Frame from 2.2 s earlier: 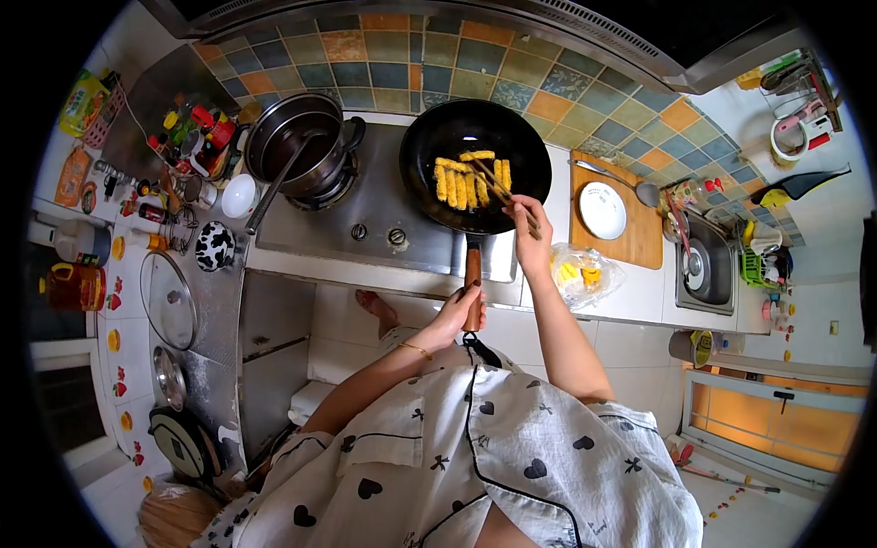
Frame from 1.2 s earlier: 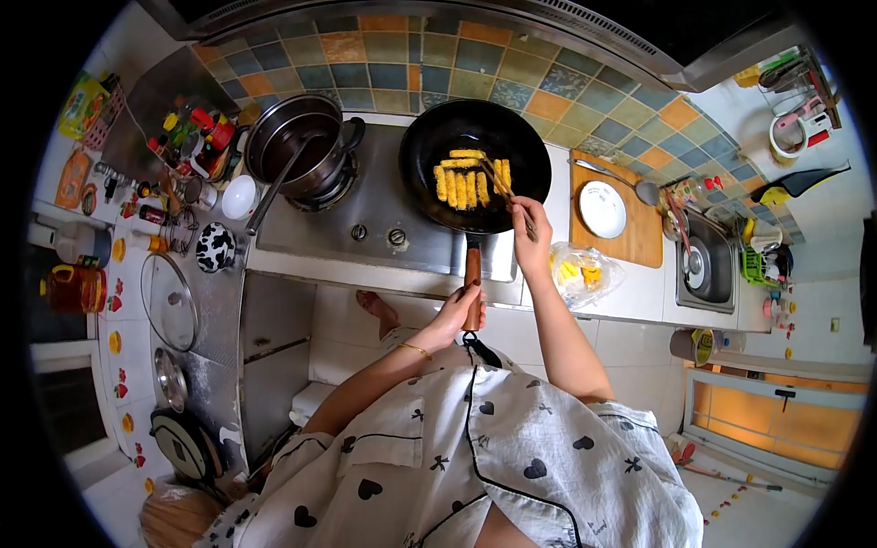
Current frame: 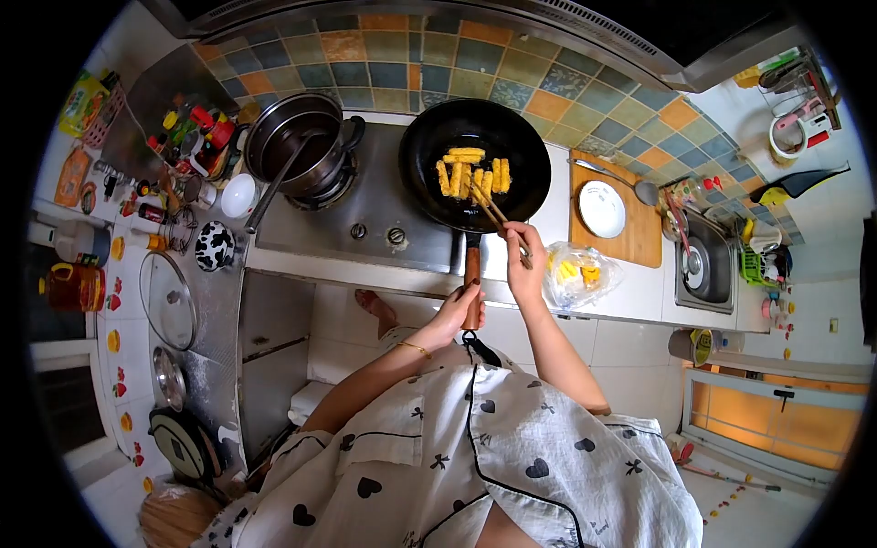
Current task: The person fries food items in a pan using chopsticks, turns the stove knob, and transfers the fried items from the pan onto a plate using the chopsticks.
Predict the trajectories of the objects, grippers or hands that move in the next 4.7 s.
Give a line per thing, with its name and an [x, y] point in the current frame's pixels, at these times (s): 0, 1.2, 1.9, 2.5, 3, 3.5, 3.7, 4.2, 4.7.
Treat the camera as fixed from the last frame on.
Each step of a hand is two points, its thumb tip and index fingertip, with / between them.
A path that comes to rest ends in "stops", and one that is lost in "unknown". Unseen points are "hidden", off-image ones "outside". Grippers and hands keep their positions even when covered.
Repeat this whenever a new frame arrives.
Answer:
wooden chopsticks: [499, 219] [489, 213] [480, 200] [482, 208] [525, 215] [529, 210] [522, 217] [514, 223] [506, 220]
right hand: [512, 231]/[509, 227] [515, 216]/[505, 216] [502, 205]/[496, 208] [491, 211]/[490, 216] [543, 222]/[537, 220] [539, 225]/[536, 219] [536, 226]/[532, 222] [526, 229]/[523, 229] [513, 233]/[513, 229]

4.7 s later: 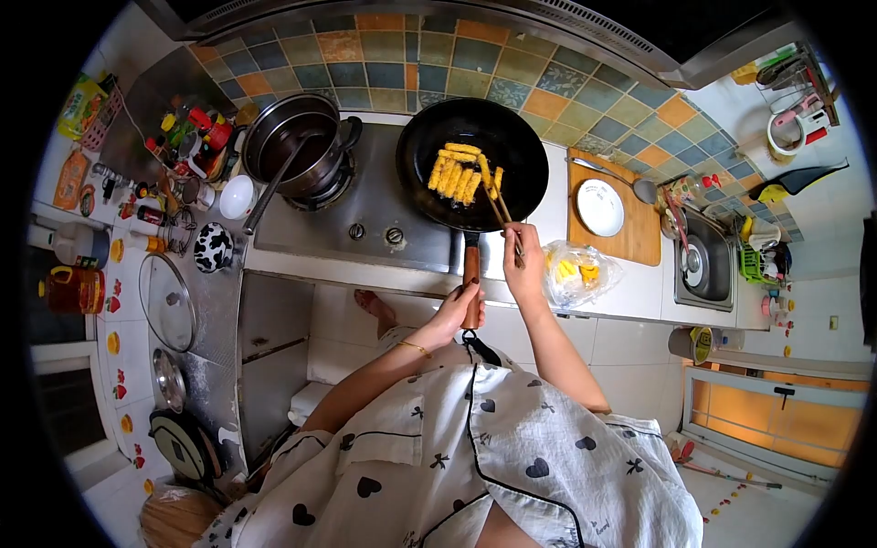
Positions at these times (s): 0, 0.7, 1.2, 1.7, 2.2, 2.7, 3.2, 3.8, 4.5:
wooden chopsticks: [504, 219] [519, 226] [503, 231] [507, 225] [497, 226] [512, 205] [520, 228] [511, 217] [505, 216]
golden fried food stick: [471, 188] [471, 188] [471, 186] [483, 162] [483, 162] [484, 163] [473, 188] stops
right hand: [510, 232]/[511, 228] [534, 232]/[527, 231] [524, 238]/[518, 240] [523, 235]/[519, 234] [507, 235]/[503, 232] [521, 219]/[517, 210] [534, 239]/[531, 238] [537, 231]/[527, 225] [516, 230]/[514, 227]

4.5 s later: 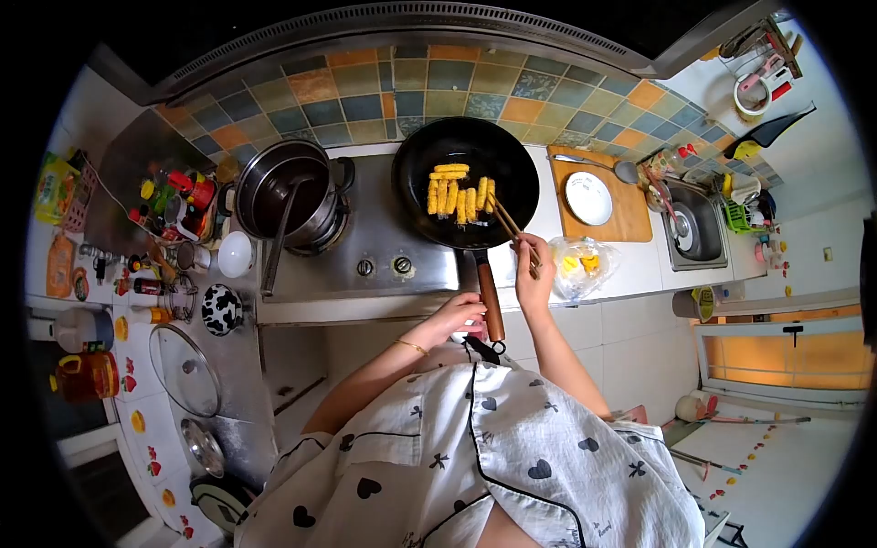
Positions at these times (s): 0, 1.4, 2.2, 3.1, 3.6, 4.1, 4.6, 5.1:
wooden chopsticks: [513, 232] [511, 222] [520, 234] [515, 247] stops
left hand: [484, 306]/[484, 304] [483, 305]/[486, 303] [485, 305]/[485, 303] [397, 261]/[412, 268] [401, 257]/[414, 258] stops
right hand: [526, 243]/[522, 240] [523, 226]/[518, 224] [535, 237]/[529, 239] [537, 257]/[529, 256] [546, 265]/[536, 264] stops

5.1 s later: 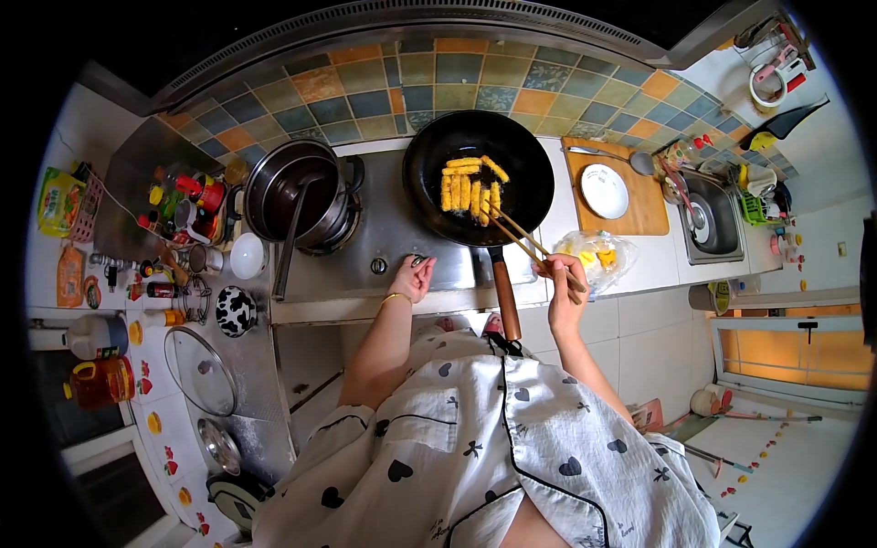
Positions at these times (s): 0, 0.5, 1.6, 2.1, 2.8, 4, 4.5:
wooden chopsticks: [532, 247] [533, 246] [544, 250] [522, 278] [466, 290] [471, 268] [473, 273]
left hand: [410, 254]/[429, 257] [411, 254]/[429, 257] [422, 267]/[420, 266] [432, 283]/[427, 277] [412, 278]/[409, 269] [420, 266]/[413, 264] [419, 268]/[411, 267]
right hand: [559, 261]/[549, 260] [560, 261]/[551, 260] [577, 265]/[567, 259] [550, 296]/[540, 290] [471, 317]/[468, 310] [473, 303]/[475, 297] [477, 304]/[477, 297]

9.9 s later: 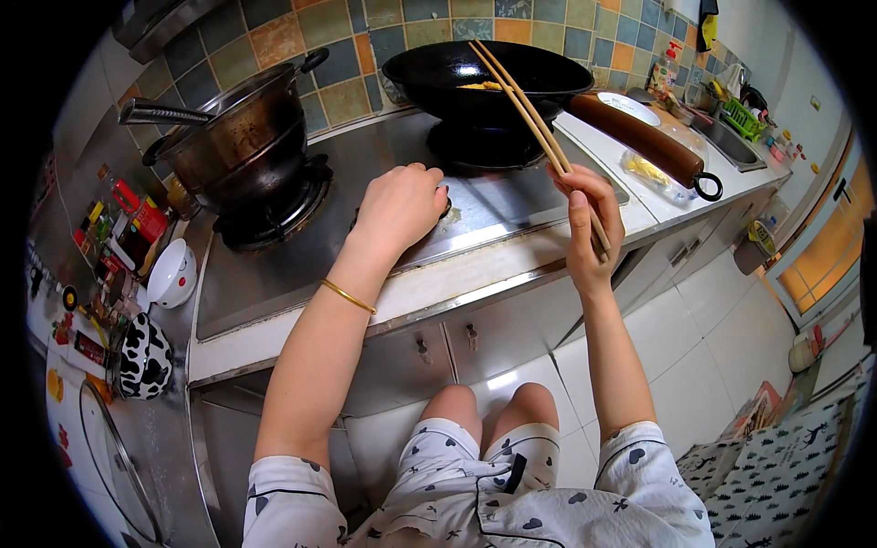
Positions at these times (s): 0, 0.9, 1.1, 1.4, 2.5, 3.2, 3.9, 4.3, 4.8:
wooden chopsticks: [547, 142] [545, 143] [545, 143] [547, 142] [606, 27] [622, 14] [579, 29] [599, 13] [540, 16]
golden fried food stick: hidden hidden hidden hidden [507, 60] [507, 60] [512, 46] [535, 31] [528, 48]
left hand: [440, 191]/[427, 191] [440, 191]/[425, 192] [439, 180]/[412, 175] [521, 261]/[528, 227] [528, 295]/[540, 244] [613, 147]/[607, 137] [652, 122]/[626, 95] [652, 151]/[624, 143] [652, 148]/[624, 142]
right hand: [578, 195]/[567, 176] [576, 195]/[566, 177] [577, 195]/[567, 176] [576, 195]/[567, 176] [694, 80]/[669, 61] [656, 19]/[645, 26] [593, 28]/[588, 34] [626, 19]/[619, 20] [553, 14]/[546, 19]

